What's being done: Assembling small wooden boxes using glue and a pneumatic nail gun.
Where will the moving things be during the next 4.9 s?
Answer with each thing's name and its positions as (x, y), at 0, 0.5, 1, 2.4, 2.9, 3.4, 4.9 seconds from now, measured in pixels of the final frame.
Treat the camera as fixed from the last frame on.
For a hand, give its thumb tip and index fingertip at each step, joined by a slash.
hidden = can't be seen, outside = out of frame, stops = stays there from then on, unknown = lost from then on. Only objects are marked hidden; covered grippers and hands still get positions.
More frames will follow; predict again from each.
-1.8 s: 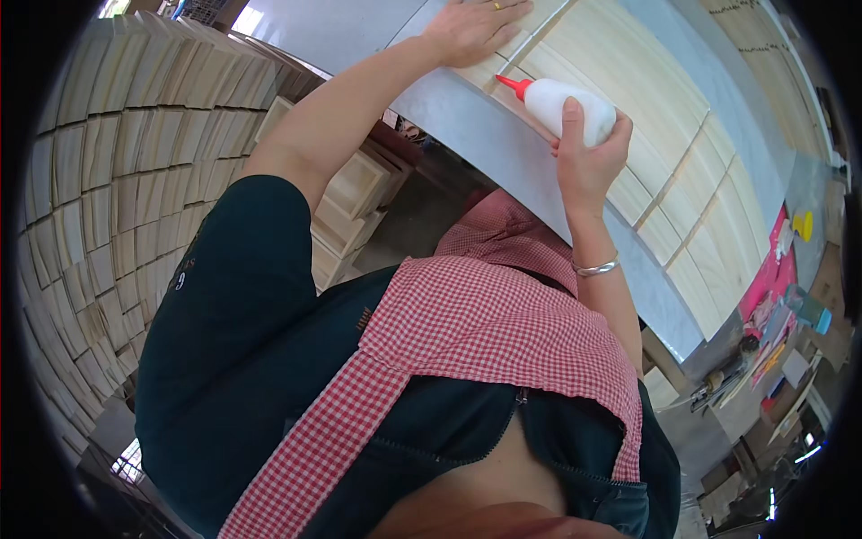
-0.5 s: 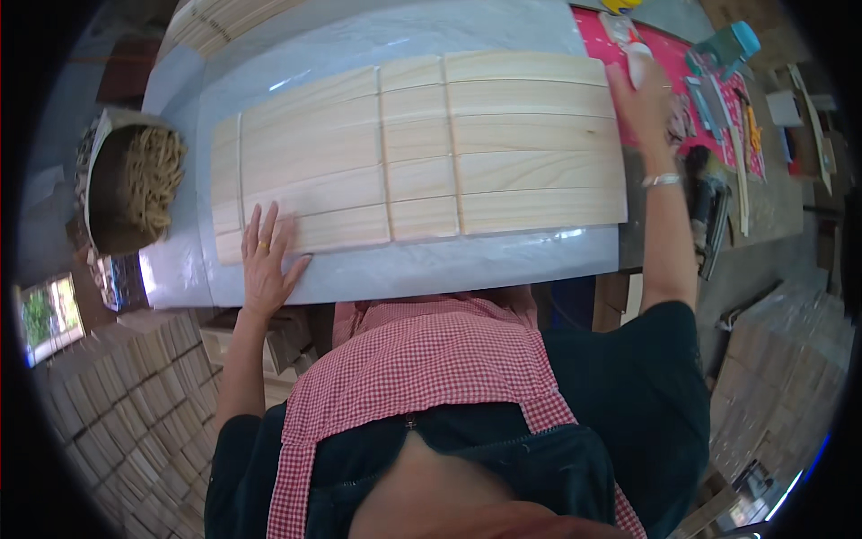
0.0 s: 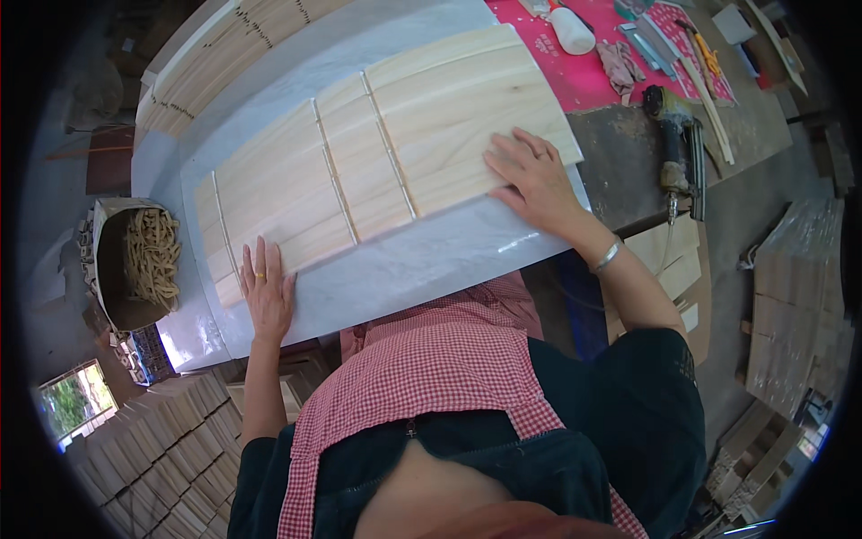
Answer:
grooved wooden strip (box frame): (391, 209) (374, 201) (374, 221) (372, 205) (374, 204) (378, 206) (382, 228)
left hand: (292, 274)/(273, 246) (300, 289)/(270, 250) (243, 322)/(241, 315) (285, 254)/(286, 227) (297, 266)/(286, 235) (315, 300)/(278, 247) (326, 289)/(285, 246)
right hand: (499, 189)/(492, 156) (487, 184)/(480, 149) (540, 165)/(540, 145) (373, 269)/(378, 262) (371, 262)/(374, 256) (323, 300)/(331, 282) (187, 257)/(183, 245)

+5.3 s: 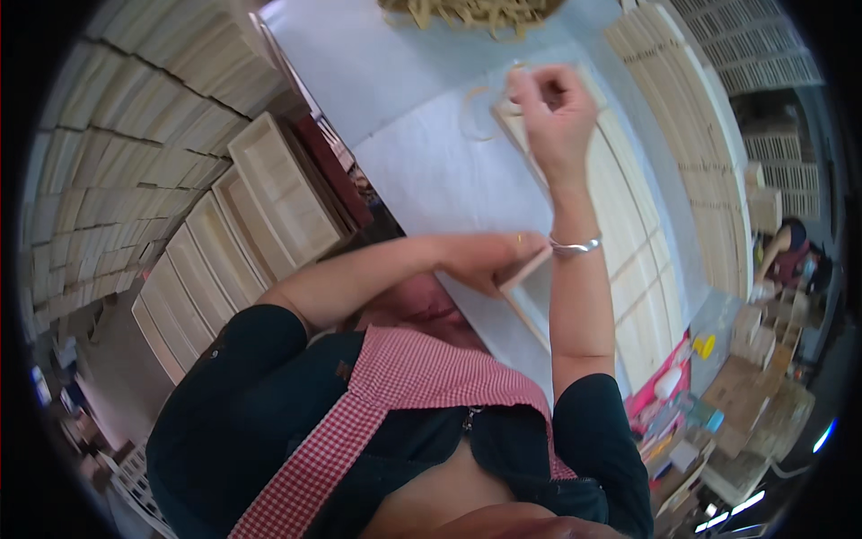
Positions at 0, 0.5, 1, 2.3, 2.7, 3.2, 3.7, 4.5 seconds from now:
grooved wooden strip (box frame): (533, 299) (554, 300) (554, 311) (553, 297) (555, 303) (559, 306) (557, 305) (557, 328)
tan rubber band: (478, 108) (563, 233) (532, 243) hidden hidden hidden hidden hidden
left hand: (494, 297)/(544, 255) (489, 280)/(545, 222) (491, 285)/(546, 231) (481, 262)/(536, 223) (493, 260)/(499, 247) (505, 260)/(502, 253) (498, 253)/(499, 245) (518, 257)/(508, 245)
right hand: (512, 85)/(523, 89) (570, 238)/(572, 227) (535, 255)/(534, 243) (588, 367)/(611, 349) (581, 365)/(602, 348) (580, 365)/(601, 349) (577, 368)/(598, 352) (607, 376)/(596, 373)

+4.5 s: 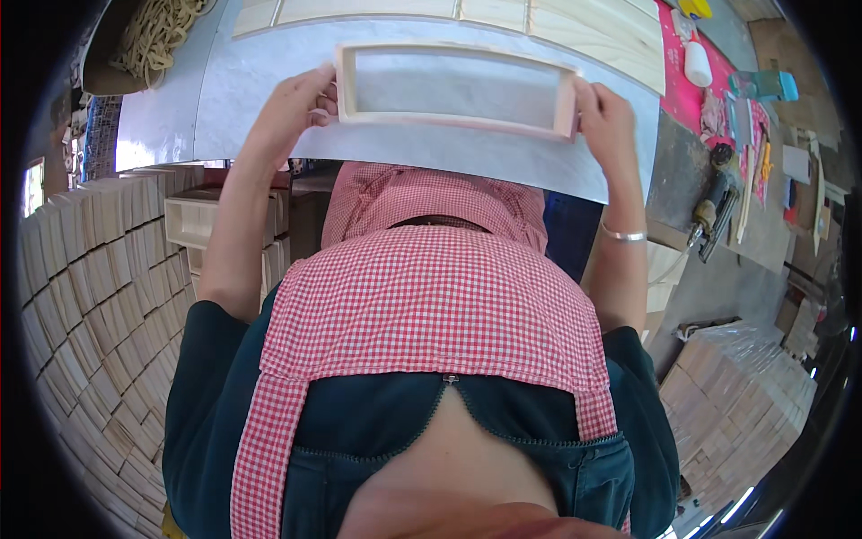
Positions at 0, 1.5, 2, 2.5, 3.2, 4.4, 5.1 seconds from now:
white glue bottle with red nozzle: (696, 62) (696, 62) (703, 66) (735, 77) (429, 115) (465, 63) (581, 101)
grooved wooden strip (box frame): (458, 89) (457, 108) (453, 94) stops
tan rubber band: hidden (457, 85) hidden hidden hidden (448, 127) (448, 127)
left hand: (329, 79)/(338, 81) (310, 82)/(334, 94) (300, 122)/(295, 105) (311, 131)/(306, 114) (302, 136)/(303, 120) stops
right hand: (585, 88)/(580, 99) (596, 110)/(592, 124) (693, 61)/(713, 77) (731, 78)/(730, 86) (432, 127)/(457, 68) (457, 70)/(496, 30) (574, 104)/(617, 86)

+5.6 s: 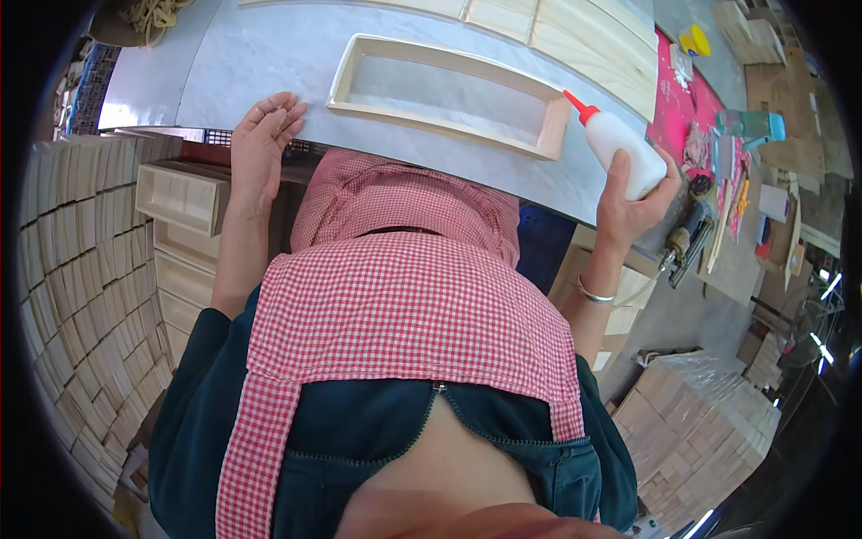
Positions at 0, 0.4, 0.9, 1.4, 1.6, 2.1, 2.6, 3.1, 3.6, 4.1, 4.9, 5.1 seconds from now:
white glue bottle with red nozzle: (622, 152) (626, 175) (602, 202) (417, 122) (428, 127) (524, 165) (597, 209) (628, 210) (698, 102) (692, 101) (684, 99) (684, 99)
thin wooden base panel: hidden hidden hidden hidden hidden hidden hidden hidden hidden hidden (630, 287) (648, 304)
left hand: (283, 112)/(289, 97) (283, 113)/(288, 98) (285, 111)/(290, 99) (337, 123)/(335, 105) (340, 119)/(337, 104) (337, 116)/(335, 106) (331, 119)/(327, 108) (324, 121)/(322, 111) (314, 128)/(316, 119) (281, 106)/(282, 109) (293, 129)/(299, 113) (298, 125)/(303, 109)
right hand: (619, 153)/(656, 150) (624, 174)/(659, 170) (608, 204)/(639, 190) (421, 127)/(465, 84) (430, 130)/(478, 88) (534, 166)/(571, 142) (601, 209)/(635, 197) (631, 215)/(656, 209) (687, 100)/(700, 118) (690, 264)/(681, 265) (620, 269)/(611, 285) (628, 287)/(614, 296)

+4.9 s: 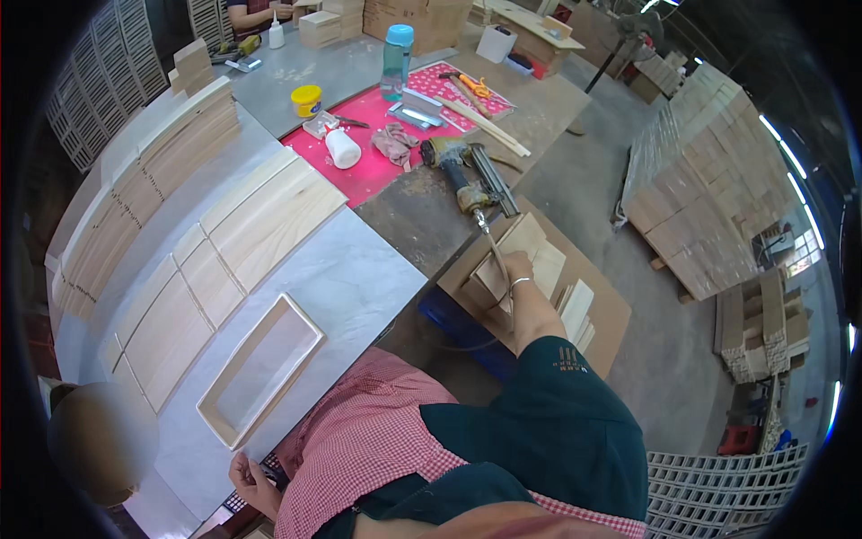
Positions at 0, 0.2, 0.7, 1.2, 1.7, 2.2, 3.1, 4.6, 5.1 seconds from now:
grooved wooden strip (box frame): (261, 372) (261, 372) (261, 372) (261, 372) (261, 372) (261, 372) (261, 372) (282, 390) (280, 387)
thin wooden base panel: (520, 243) (543, 228) (542, 158) (251, 335) (248, 394) (249, 386) (257, 379) (261, 367) (257, 362)
left hand: (248, 464)/(240, 454) (247, 460)/(239, 450) (247, 460)/(237, 450) (251, 449)/(240, 441) (247, 448)/(235, 444) (242, 443)/(234, 441) (241, 449)/(235, 447) stops
right hand: (497, 250)/(512, 261) (516, 248)/(524, 261) (523, 196)/(545, 179) (330, 333)/(269, 303) (301, 352)/(238, 347) (294, 344)/(248, 342) (296, 314)/(265, 300) (335, 323)/(338, 324) (331, 320)/(332, 318)

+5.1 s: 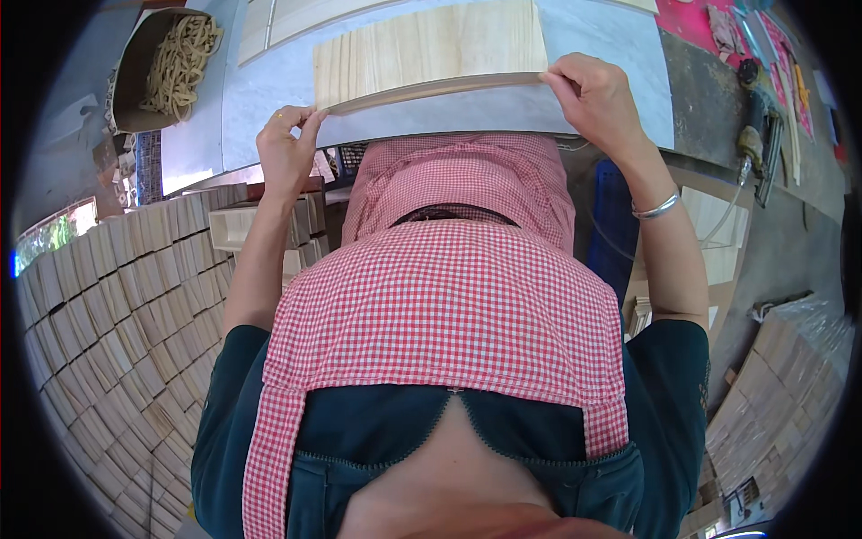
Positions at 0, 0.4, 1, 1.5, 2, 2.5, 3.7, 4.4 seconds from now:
grooved wooden strip (box frame): (431, 89) (483, 83) (353, 109) (365, 107) (380, 106) (380, 108) (477, 81) (447, 86)
thin wooden base panel: (428, 49) (429, 50) (426, 63) (428, 64) (444, 66) (442, 69) (460, 54) (432, 59)
pneumatic nail gun: (760, 121) (760, 121) (757, 100) (756, 111) (620, 76) (611, 77) (566, 63) (505, 54)
left hand: (318, 117)/(311, 114) (461, 88)/(440, 51) (498, 85)/(472, 57) (504, 84)/(481, 62) (526, 83)/(510, 52) (523, 84)/(511, 52) (428, 98)/(409, 71) (405, 108)/(398, 72)
right hand: (551, 79)/(555, 78) (617, 86)/(622, 68) (749, 114)/(768, 124) (742, 118)/(753, 132) (631, 116)/(650, 126) (618, 120)/(640, 124) (582, 109)/(607, 114) (538, 113)/(568, 87)

